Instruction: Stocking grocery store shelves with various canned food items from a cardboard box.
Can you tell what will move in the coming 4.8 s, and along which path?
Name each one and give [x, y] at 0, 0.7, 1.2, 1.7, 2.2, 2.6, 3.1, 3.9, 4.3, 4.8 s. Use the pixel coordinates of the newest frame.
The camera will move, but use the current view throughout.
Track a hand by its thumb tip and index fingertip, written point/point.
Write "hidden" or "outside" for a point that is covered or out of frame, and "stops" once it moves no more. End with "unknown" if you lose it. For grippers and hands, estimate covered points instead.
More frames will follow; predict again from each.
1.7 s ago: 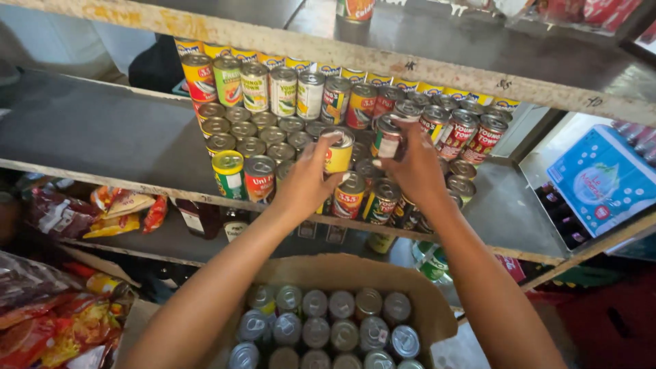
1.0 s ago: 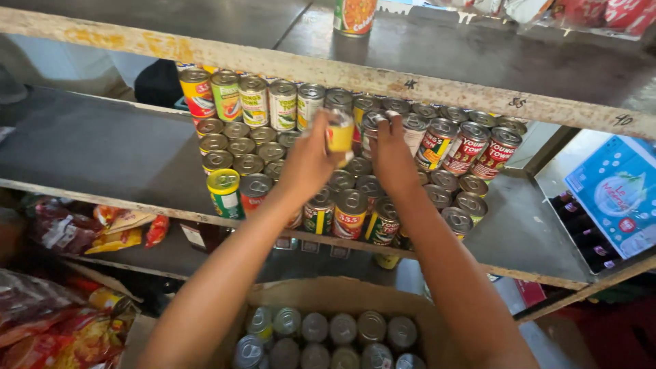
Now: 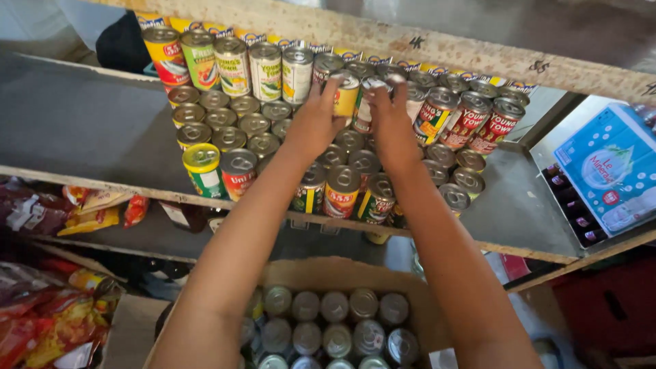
red Uni-Pak can: [334, 306] [334, 306] [340, 324] [338, 319] [323, 228] [287, 148] [251, 112] [270, 87] [270, 86] [276, 94]
orange can with a 7 logo: [363, 302] [363, 302] [366, 325] [362, 314] [385, 224] [358, 164] [332, 123] [299, 93] [300, 94] [301, 100]
left hand: [343, 120]/[340, 77] [332, 302]/[328, 290] [330, 343]/[334, 312] [341, 344]/[335, 300] [331, 266]/[302, 224] [298, 156]/[269, 117] [255, 132]/[230, 91] [269, 106]/[256, 63] [269, 114]/[259, 66] [262, 98]/[262, 71]

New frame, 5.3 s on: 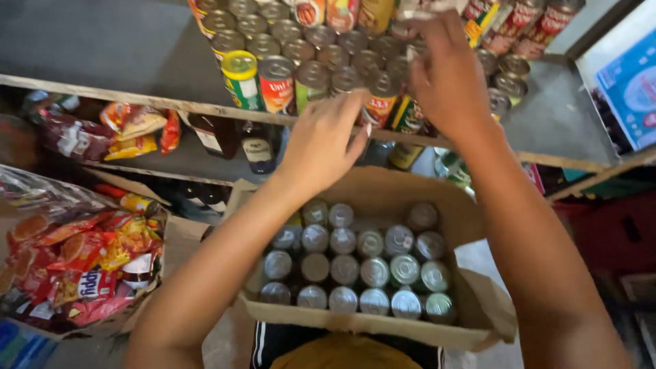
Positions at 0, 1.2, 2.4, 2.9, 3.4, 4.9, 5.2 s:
white Uni-Pak can: [399, 240] [397, 252] [266, 49] outside outside outside outside
red and green Young's Town can: [422, 216] [421, 227] [352, 61] [301, 12] outside outside outside
left hand: [364, 129]/[364, 96] [386, 262]/[406, 239] [268, 48]/[251, 10] [231, 4]/outside outside [341, 222]/[349, 208] [329, 237]/[337, 226]
right hand: [415, 60]/[408, 28] [417, 235]/[412, 216] [352, 56]/[357, 28] [304, 28]/outside outside [369, 225]/[371, 212] [330, 276]/[329, 239]

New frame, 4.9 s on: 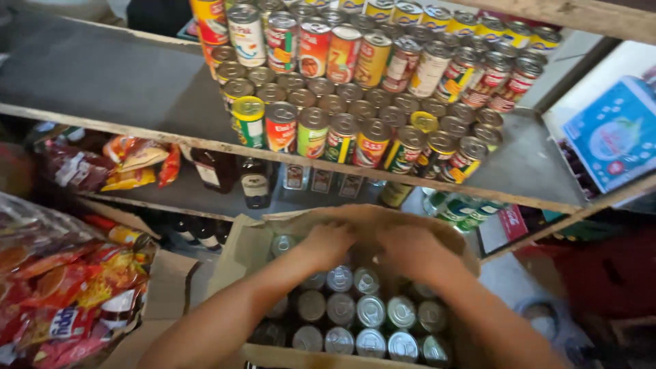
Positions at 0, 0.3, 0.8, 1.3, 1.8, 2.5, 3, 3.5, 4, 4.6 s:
dark Young's Town can: hidden hidden [338, 263] [338, 256] [287, 138] [222, 23] [217, 7] stops
red and green Young's Town can: [339, 278] [339, 278] [334, 290] [338, 285] [340, 283] [333, 243] [326, 198] [244, 48] [225, 38] [225, 45]
left hand: [350, 252]/[357, 239] [336, 267]/[344, 257] [334, 269]/[348, 259] [331, 259]/[349, 250] [277, 144]/[274, 94] [227, 17]/outside [255, 48]/[246, 22] [255, 75]/[238, 38] [239, 55]/[209, 22] [296, 280]/[303, 260]
right hand: [378, 255]/[380, 243] [337, 306]/[337, 269] [331, 292]/[345, 273] [341, 302]/[343, 278] [341, 300]/[330, 272] [339, 276]/[333, 247] [340, 208]/[332, 170] [252, 49]/[252, 15] [265, 87]/[249, 65] [320, 290]/[310, 273]

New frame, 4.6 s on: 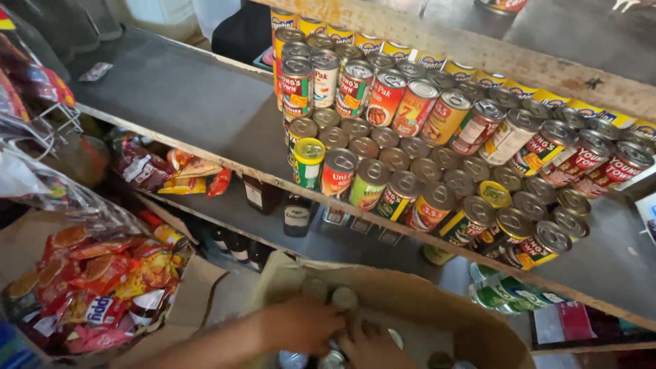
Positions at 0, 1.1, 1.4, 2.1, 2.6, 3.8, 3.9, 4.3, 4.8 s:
white Young's Town can: hidden [346, 346] [340, 340] [355, 147] [354, 122] [334, 97] stops
yellow and red 555 can: [393, 339] [383, 349] [381, 351] [443, 192] [406, 142] [364, 103] stops
left hand: [328, 347]/[339, 324] outside/[367, 335] [353, 367]/[354, 343] [368, 158]/[359, 116] [357, 141]/[354, 96] [333, 112]/[333, 63] [324, 105]/[310, 52] [337, 122]/[304, 57] [331, 116]/[293, 59]
right hand: [350, 352]/[342, 329] [379, 356]/[373, 327] [380, 357]/[376, 334] [438, 188]/[448, 149] [390, 164]/[408, 115] [360, 126]/[372, 84] [359, 126]/[371, 84] [358, 126]/[371, 84] [369, 111]/[383, 75]

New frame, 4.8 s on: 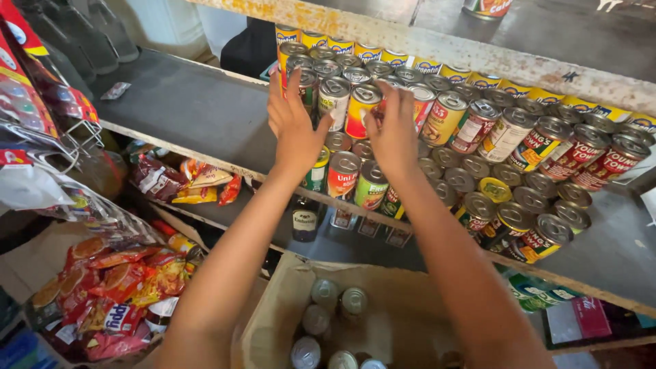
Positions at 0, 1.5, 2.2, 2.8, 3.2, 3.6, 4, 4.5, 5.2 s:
red and white Uni-Pak can: hidden outside [406, 334] [426, 167] [411, 124] [401, 115] [399, 115] [399, 115] [399, 121]
light green Fresca can: hidden outside [436, 347] [468, 179] [448, 133] [431, 125] [430, 124] [430, 124] [441, 129]
left hand: [332, 124]/[296, 72] outside [406, 351]/[416, 308] [432, 173]/[428, 138] [408, 150]/[407, 107] [396, 143]/[395, 105] [392, 144]/[389, 128] [394, 146]/[389, 130] [470, 291]/[466, 278]
right hand: [367, 118]/[379, 85] outside [434, 359]/[436, 308] [461, 185]/[482, 150] [436, 156]/[468, 117] [424, 145]/[450, 110] [426, 148]/[446, 132] [425, 145]/[444, 133] [508, 237]/[519, 228]

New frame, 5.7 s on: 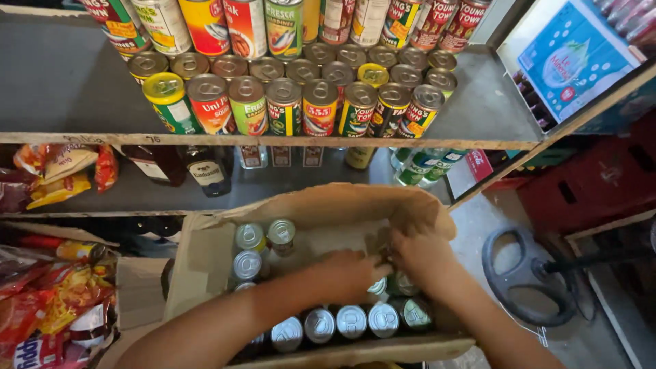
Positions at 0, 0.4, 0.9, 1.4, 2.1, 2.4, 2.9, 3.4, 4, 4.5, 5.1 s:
green can: [376, 284] [377, 281] [373, 144] [341, 45] [335, 2] [331, 2] [334, 24] stops
red and green Young's Town can: [403, 256] [396, 253] [431, 149] [392, 51] [371, 4] outside [365, 22] stops
sardine can with silver pull-tab lid: [352, 321] [352, 321] [352, 321] [352, 321] [352, 321] [352, 321] [352, 321] [352, 321] [350, 320] [362, 297] [431, 45]
green-labelled can with silver lid: [409, 278] [409, 278] [409, 278] [409, 278] [409, 278] [409, 278] [409, 278] [409, 278] [402, 282] [400, 277] [467, 50]
left hand: [375, 303]/[390, 272] [372, 303]/[387, 277] [382, 161]/[377, 120] [347, 65]/[337, 16] [340, 32]/outside [332, 42]/outside [343, 28]/outside [389, 278]/[394, 246] [356, 328]/[394, 287] [369, 311]/[389, 263] [435, 50]/[432, 16]
right hand: [392, 253]/[391, 233] [398, 255]/[389, 236] [417, 169]/[429, 126] [376, 75]/[392, 29] [360, 40]/outside [358, 38]/outside [381, 9]/outside [410, 128]/[437, 94] [407, 316]/[391, 273] [409, 286]/[397, 253] [463, 47]/[482, 11]

